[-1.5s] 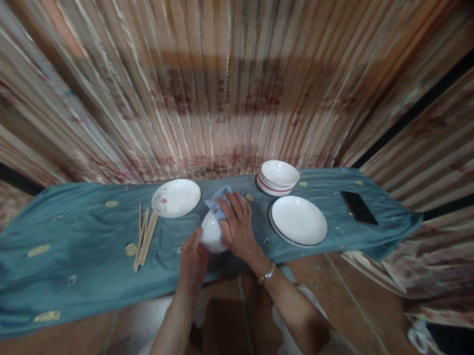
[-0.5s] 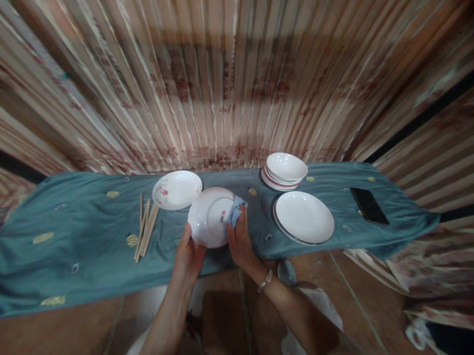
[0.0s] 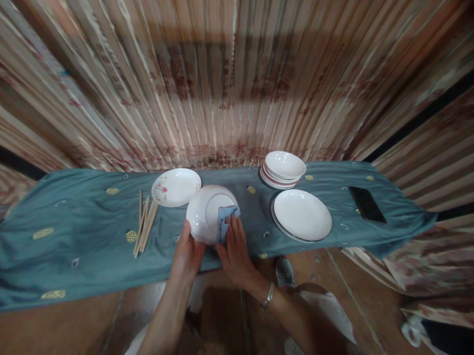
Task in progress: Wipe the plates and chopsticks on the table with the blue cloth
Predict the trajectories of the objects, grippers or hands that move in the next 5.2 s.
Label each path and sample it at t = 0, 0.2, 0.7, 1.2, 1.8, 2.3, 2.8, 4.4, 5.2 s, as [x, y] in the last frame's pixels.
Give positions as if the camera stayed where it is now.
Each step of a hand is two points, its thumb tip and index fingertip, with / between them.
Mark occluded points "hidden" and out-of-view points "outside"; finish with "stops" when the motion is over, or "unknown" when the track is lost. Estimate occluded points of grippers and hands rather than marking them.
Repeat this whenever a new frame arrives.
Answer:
white floral plate: [211, 213] [212, 212] [217, 212] [217, 212] [214, 213] [220, 210] [235, 212] [226, 211] [219, 215]
blue cloth: [227, 220] [219, 226] [217, 215] [230, 209] [229, 219] [210, 230] [223, 212] [245, 207] [237, 208]
left hand: [189, 218]/[197, 208] [189, 218]/[200, 209] [193, 219]/[203, 212] [195, 216]/[202, 208] [191, 216]/[201, 207] [197, 216]/[205, 216] [214, 222]/[216, 220] [205, 218]/[209, 213] [198, 217]/[206, 208]
right hand: [218, 245]/[228, 219] [211, 255]/[218, 225] [207, 242]/[216, 212] [223, 229]/[231, 204] [224, 241]/[228, 217] [208, 261]/[207, 235] [219, 229]/[217, 207] [250, 204]/[248, 194] [241, 208]/[242, 197]

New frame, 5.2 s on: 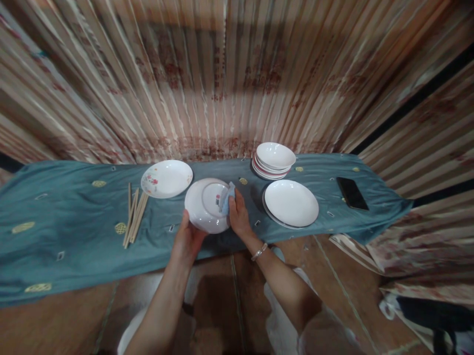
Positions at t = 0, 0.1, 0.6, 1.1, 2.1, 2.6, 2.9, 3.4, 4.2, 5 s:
white floral plate: [210, 205] [210, 206] [211, 211] [212, 212] [219, 208] [220, 209] [221, 212] [225, 210] [222, 215] [216, 215]
blue cloth: [228, 198] [229, 199] [231, 205] [226, 220] [205, 217] [212, 211] [209, 216] [210, 209] [230, 202] [222, 219]
left hand: [188, 207]/[196, 199] [188, 208]/[197, 199] [188, 211]/[192, 202] [189, 211]/[194, 201] [195, 210]/[201, 209] [204, 208]/[211, 203] [205, 213]/[207, 208] [217, 222]/[220, 213] [215, 223]/[217, 215] [200, 215]/[204, 207]
right hand: [232, 198]/[233, 188] [231, 199]/[233, 189] [233, 211]/[233, 198] [229, 232]/[232, 209] [208, 237]/[197, 223] [215, 215]/[209, 199] [212, 227]/[205, 208] [214, 215]/[205, 198] [231, 202]/[230, 186] [222, 230]/[220, 212]

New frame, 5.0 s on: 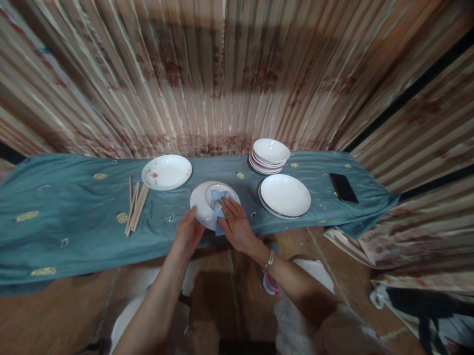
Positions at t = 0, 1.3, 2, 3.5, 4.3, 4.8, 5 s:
white floral plate: [214, 205] [216, 205] [217, 204] [223, 205] stops
blue cloth: [220, 209] [218, 193] [228, 199] [214, 208] [226, 195] [236, 199] [236, 206]
left hand: [199, 204]/[203, 198] [211, 207]/[212, 196] [209, 205]/[210, 196] [219, 214]/[217, 203] [222, 215]/[224, 204] stops
right hand: [219, 219]/[218, 202] [214, 197]/[221, 180] [226, 209]/[232, 192] [212, 223]/[215, 197] [227, 196]/[226, 179] [236, 200]/[240, 189] [236, 208]/[239, 196]

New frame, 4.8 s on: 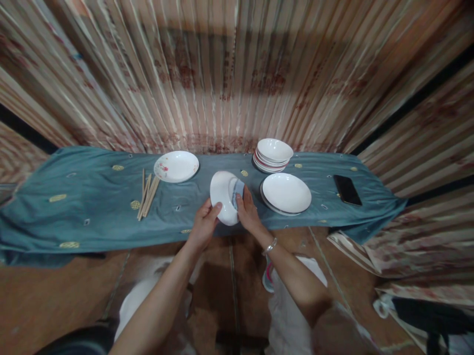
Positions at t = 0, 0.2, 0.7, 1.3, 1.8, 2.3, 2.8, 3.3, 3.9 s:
white floral plate: [226, 198] [225, 196] [235, 191] [234, 197] [236, 202] [266, 194] [297, 190] [289, 191] [287, 191]
blue cloth: [238, 193] [238, 199] [238, 220] [248, 226] [250, 230] [295, 222] [331, 207] [318, 206] [299, 206]
left hand: [225, 203]/[226, 198] [223, 201]/[224, 197] [231, 211]/[234, 210] [238, 219]/[246, 209] [242, 221]/[243, 204] [242, 198]/[237, 189] [281, 194]/[273, 189] [271, 194]/[268, 192] [253, 193]/[247, 187]
right hand: [238, 194]/[243, 184] [238, 200]/[241, 191] [229, 217]/[225, 212] [242, 207]/[237, 212] [248, 214]/[248, 223] [296, 200]/[291, 208] [324, 197]/[326, 205] [313, 197]/[318, 208] [299, 194]/[295, 203]

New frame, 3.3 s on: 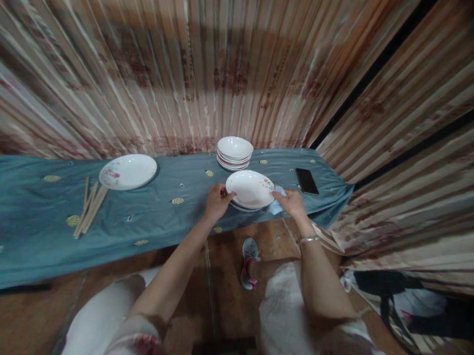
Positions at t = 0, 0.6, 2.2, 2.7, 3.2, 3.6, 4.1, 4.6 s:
white floral plate: [128, 172] [128, 172] [156, 188] [170, 204] [175, 201] [175, 203] [169, 204] [170, 204]
blue cloth: [277, 201] [253, 203] hidden [185, 203] [184, 210] [157, 203] [182, 186] [190, 207]
left hand: [233, 193]/[230, 192] [215, 195]/[209, 189] [154, 205]/[149, 202] [162, 218]/[159, 214] [160, 213]/[161, 207] [159, 210]/[157, 200] [155, 211]/[155, 198] [153, 209]/[154, 198]
right hand: [272, 193]/[278, 202] [250, 192]/[251, 200] unknown

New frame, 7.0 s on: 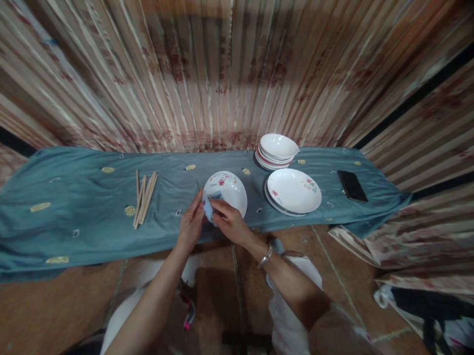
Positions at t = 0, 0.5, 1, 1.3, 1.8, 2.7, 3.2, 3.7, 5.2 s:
blue cloth: [211, 205] [210, 194] [217, 186] [228, 181] [238, 183] [240, 206] [227, 221] [219, 206] [229, 215]
right hand: [213, 215]/[203, 202] [212, 202]/[206, 184] [221, 188]/[218, 174] [227, 187]/[224, 173] [236, 193]/[233, 178] [245, 215]/[236, 210] [232, 226]/[220, 222] [223, 216]/[208, 203] [234, 221]/[227, 214]

